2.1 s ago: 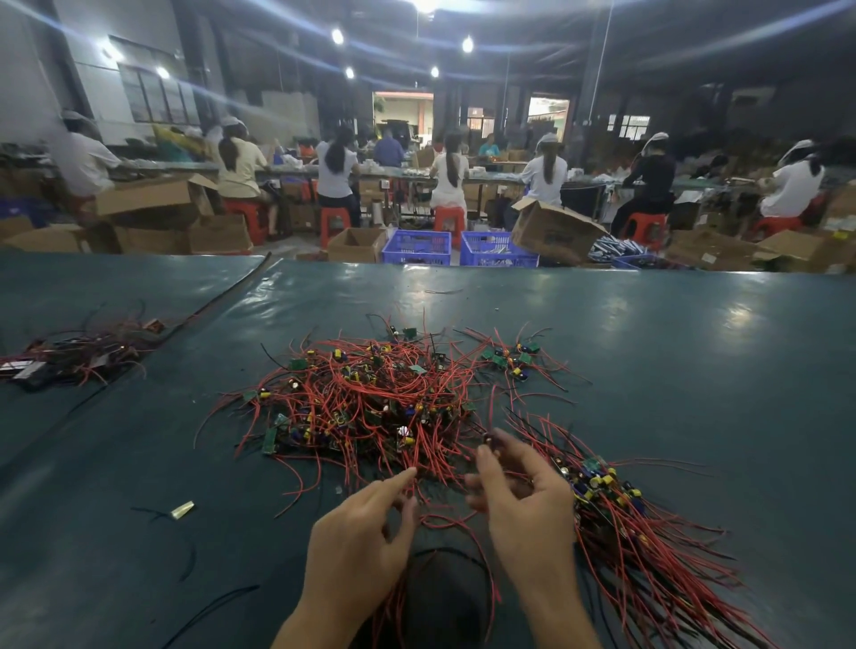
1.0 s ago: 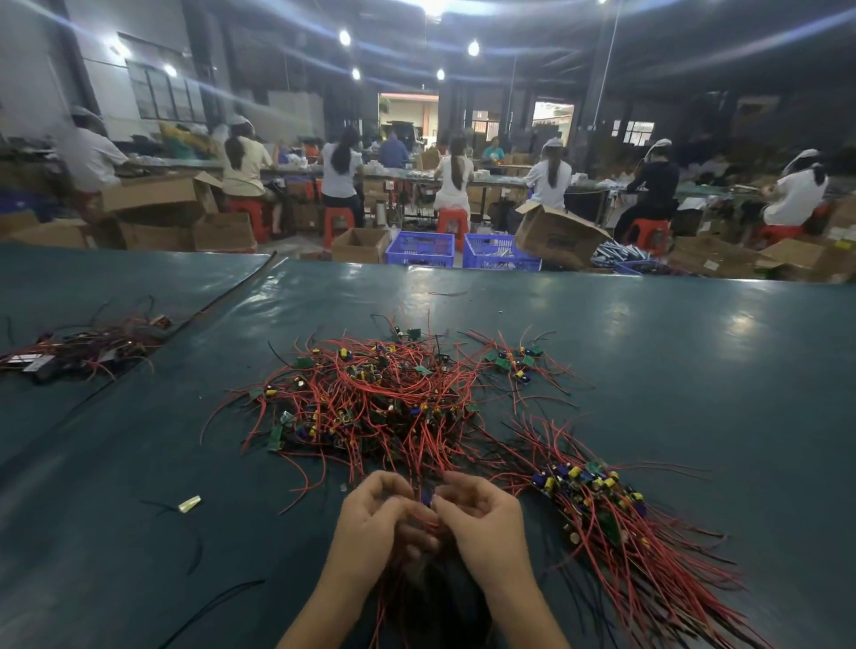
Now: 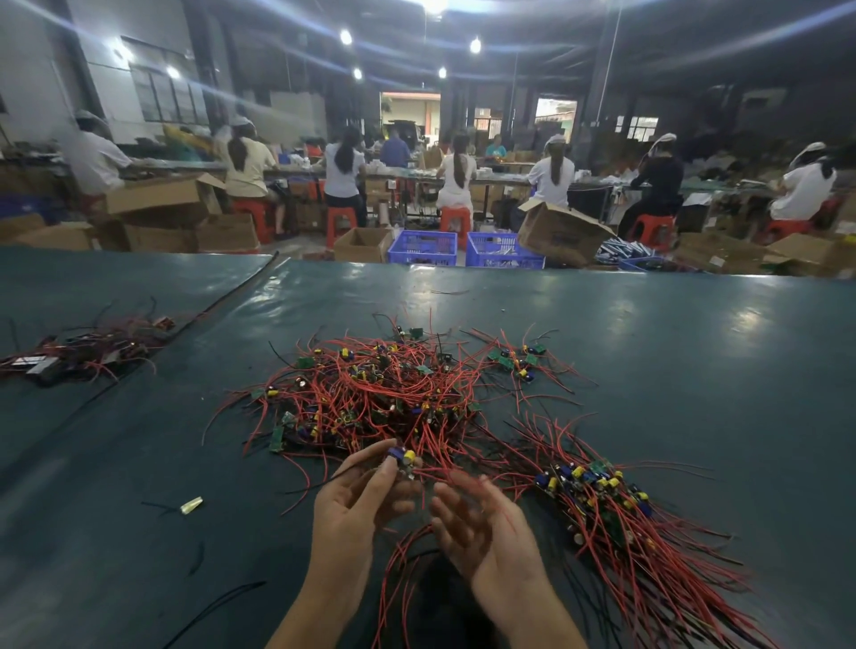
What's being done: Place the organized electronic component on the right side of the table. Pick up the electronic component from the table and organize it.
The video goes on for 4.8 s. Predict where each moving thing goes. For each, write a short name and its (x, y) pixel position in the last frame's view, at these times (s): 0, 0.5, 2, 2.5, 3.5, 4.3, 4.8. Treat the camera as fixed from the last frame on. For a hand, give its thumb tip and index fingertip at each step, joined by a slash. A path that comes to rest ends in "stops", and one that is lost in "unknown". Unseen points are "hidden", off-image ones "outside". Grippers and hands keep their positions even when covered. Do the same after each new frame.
small circuit board with red and black wires: (403, 459) (407, 472) (531, 380) stops
small circuit board with red and black wires: hidden hidden hidden hidden (426, 479) (457, 478) (404, 481)
left hand: (394, 469)/(398, 448) (383, 462)/(406, 460) (388, 488)/(392, 472) (391, 490)/(393, 467) (413, 506)/(421, 484) (424, 515)/(415, 483) (370, 465)/(426, 480)
right hand: (474, 474)/(440, 477) (436, 481)/(425, 478) (415, 432)/(433, 424) (436, 439)/(433, 457) (433, 492)/(433, 486) (463, 475)/(460, 459) (438, 482)/(412, 471)

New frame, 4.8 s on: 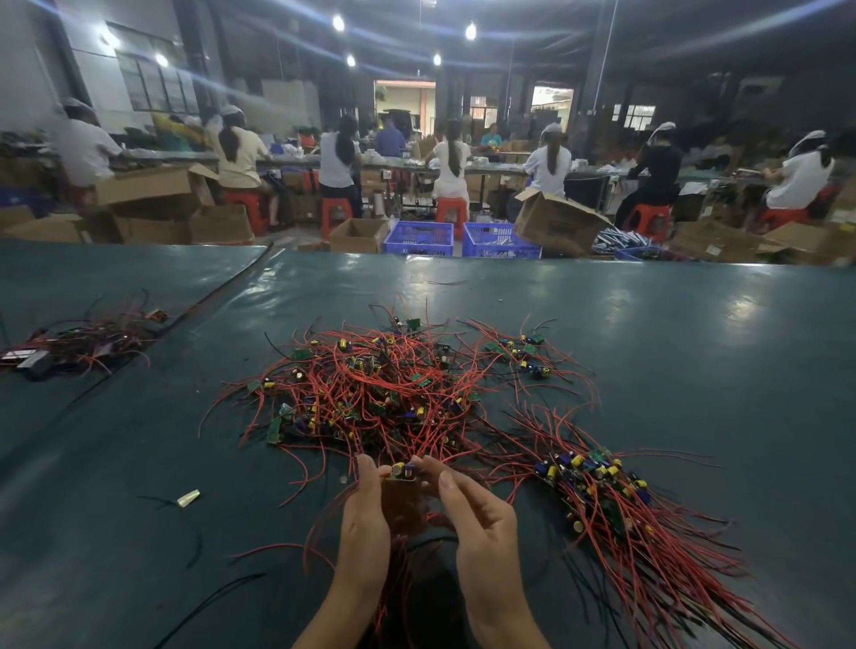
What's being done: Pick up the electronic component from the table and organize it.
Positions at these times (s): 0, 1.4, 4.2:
small circuit board with red and black wires: (404, 472) (409, 488) (421, 482)
left hand: (369, 457)/(426, 471) (440, 481)/(442, 486) (432, 463)/(452, 480)
right hand: (439, 473)/(412, 462) (435, 474)/(411, 485) (427, 479)/(412, 475)

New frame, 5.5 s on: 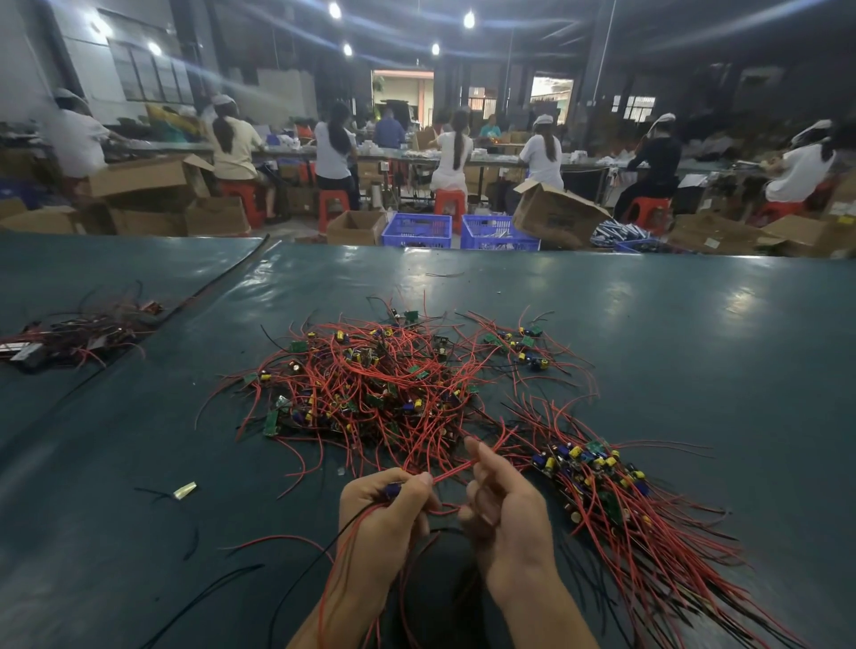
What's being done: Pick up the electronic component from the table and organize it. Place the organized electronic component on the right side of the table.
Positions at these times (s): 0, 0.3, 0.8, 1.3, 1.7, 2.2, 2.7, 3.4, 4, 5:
small circuit board with red and black wires: (395, 491) (402, 498) (376, 482) (406, 494) (427, 511) (389, 490) (420, 470) (559, 437) stops
left hand: (433, 470)/(437, 513) (441, 478)/(445, 517) (420, 450)/(432, 480) (444, 478)/(447, 509) (469, 496)/(470, 534) (437, 468)/(441, 508) (398, 448)/(421, 472) (376, 442)/(401, 418) (338, 444)/(363, 446) (358, 444)/(378, 444)
right hand: (471, 450)/(453, 445) (504, 446)/(489, 439) (436, 458)/(413, 469) (485, 448)/(471, 450) (529, 440)/(518, 433) (527, 427)/(511, 425) (442, 450)/(417, 464) (564, 441)/(564, 439) (417, 428)/(429, 399) (396, 441)/(397, 448)

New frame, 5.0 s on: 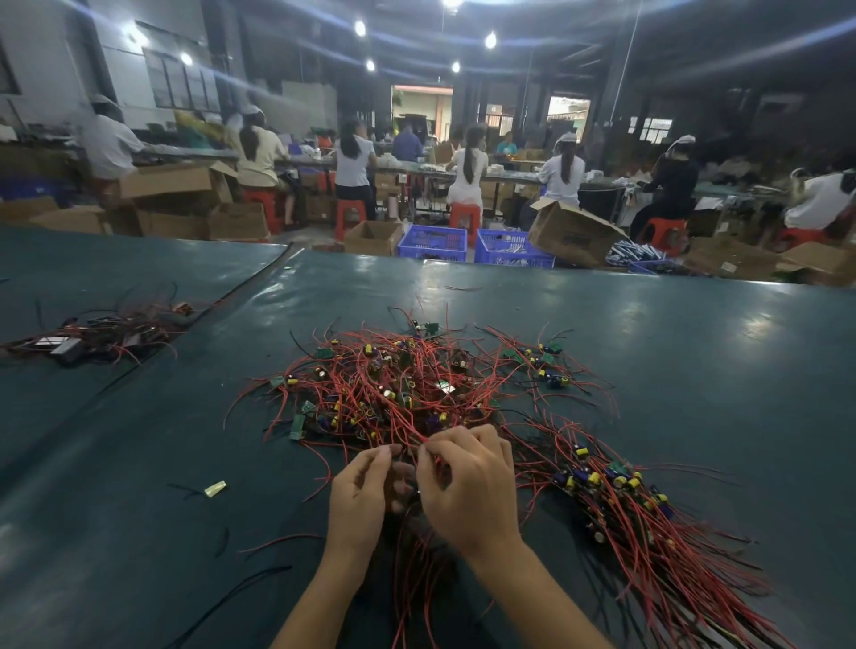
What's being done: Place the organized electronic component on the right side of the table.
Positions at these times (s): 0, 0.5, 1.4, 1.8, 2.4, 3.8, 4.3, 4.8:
small circuit board with red and black wires: hidden (403, 443) (423, 481) (434, 486) (453, 482) (433, 483) (430, 483) (427, 488)
left hand: (385, 451)/(404, 452) (402, 470)/(400, 450) (420, 461)/(419, 454) (449, 467)/(457, 466) (459, 493)/(467, 447) (462, 478)/(465, 498) stops
right hand: (423, 449)/(424, 457) (432, 507)/(441, 531) (465, 474)/(455, 458) (447, 487)/(442, 463) (459, 473)/(449, 483) (461, 471)/(446, 490) (454, 477)/(445, 483) (460, 479)/(448, 489)

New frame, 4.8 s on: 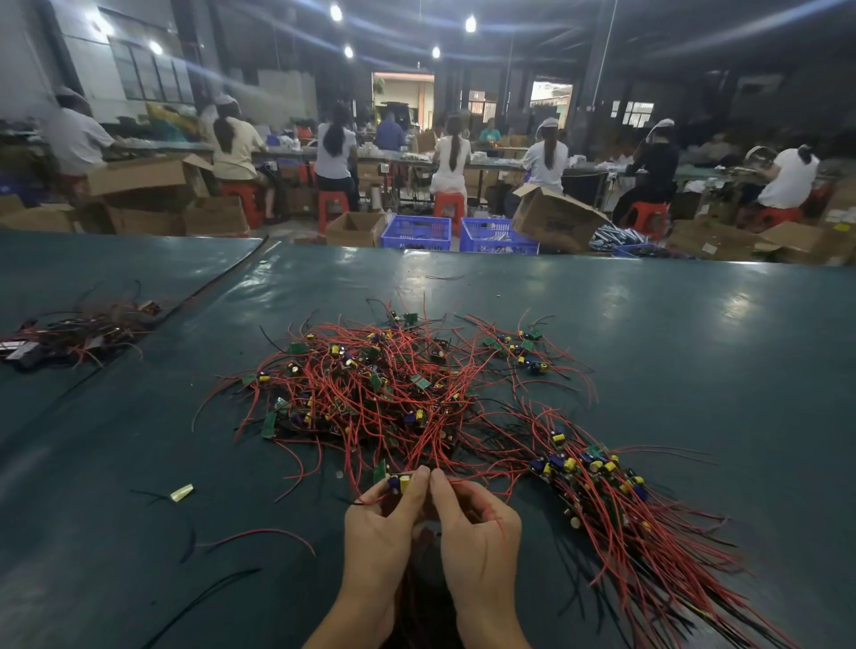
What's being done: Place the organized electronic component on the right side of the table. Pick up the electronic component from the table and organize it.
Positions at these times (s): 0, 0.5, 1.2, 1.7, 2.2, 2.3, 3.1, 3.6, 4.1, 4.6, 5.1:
small circuit board with red and black wires: (399, 483) (384, 475) (360, 463) (392, 473) (370, 466) (377, 467) (360, 460) (354, 451) (403, 485) (431, 510) (460, 486)
left hand: (429, 472)/(437, 487) (414, 464)/(420, 481) (386, 451)/(398, 462) (416, 463)/(424, 477) (401, 454)/(407, 470) (406, 457)/(410, 470) (387, 451)/(394, 459) (374, 448)/(362, 453) (435, 506)/(429, 472) (450, 533)/(455, 490) (484, 529)/(468, 470)
right hand: (433, 472)/(419, 484) (430, 468)/(416, 462) (457, 456)/(435, 456) (466, 456)/(444, 465) (405, 473)/(400, 475) (405, 481)/(404, 474) (468, 457)/(453, 448) (473, 459)/(444, 452) (423, 474)/(408, 474) (421, 483)/(421, 485) (464, 458)/(468, 467)

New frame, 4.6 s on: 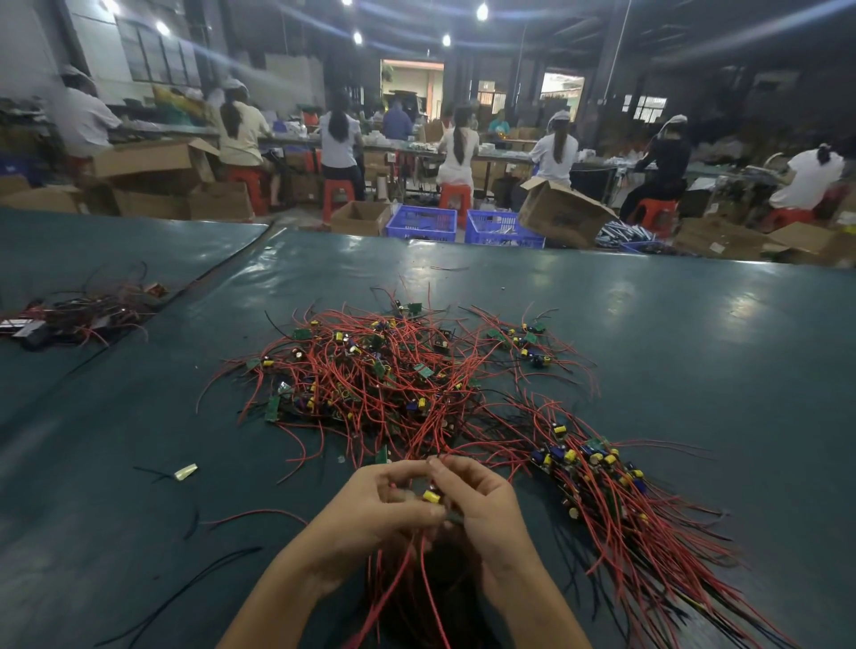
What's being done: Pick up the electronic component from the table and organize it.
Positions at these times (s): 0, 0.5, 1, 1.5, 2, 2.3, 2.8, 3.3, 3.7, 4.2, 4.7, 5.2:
small circuit board with red and black wires: (432, 495) (461, 473) (407, 476) (395, 473) (383, 485) (378, 480) (395, 482) (388, 483) (396, 486) (391, 483) (395, 473) (445, 469)
left hand: (450, 518)/(456, 476) (484, 514)/(469, 457) (437, 460)/(445, 463) (423, 454)/(433, 475) (418, 458)/(426, 491) (409, 460)/(416, 499) (428, 465)/(422, 503) (421, 465)/(417, 509) (431, 473)/(426, 513) (423, 467)/(426, 500) (437, 453)/(438, 488) (410, 439)/(430, 463)
right hand: (423, 468)/(423, 471) (465, 445)/(470, 455) (434, 462)/(428, 464) (419, 468)/(421, 469) (413, 475)/(409, 479) (414, 465)/(400, 460) (469, 440)/(453, 443) (497, 441)/(493, 426) (501, 454)/(486, 449) (428, 452)/(399, 467) (495, 426)/(451, 441) (476, 432)/(441, 452)

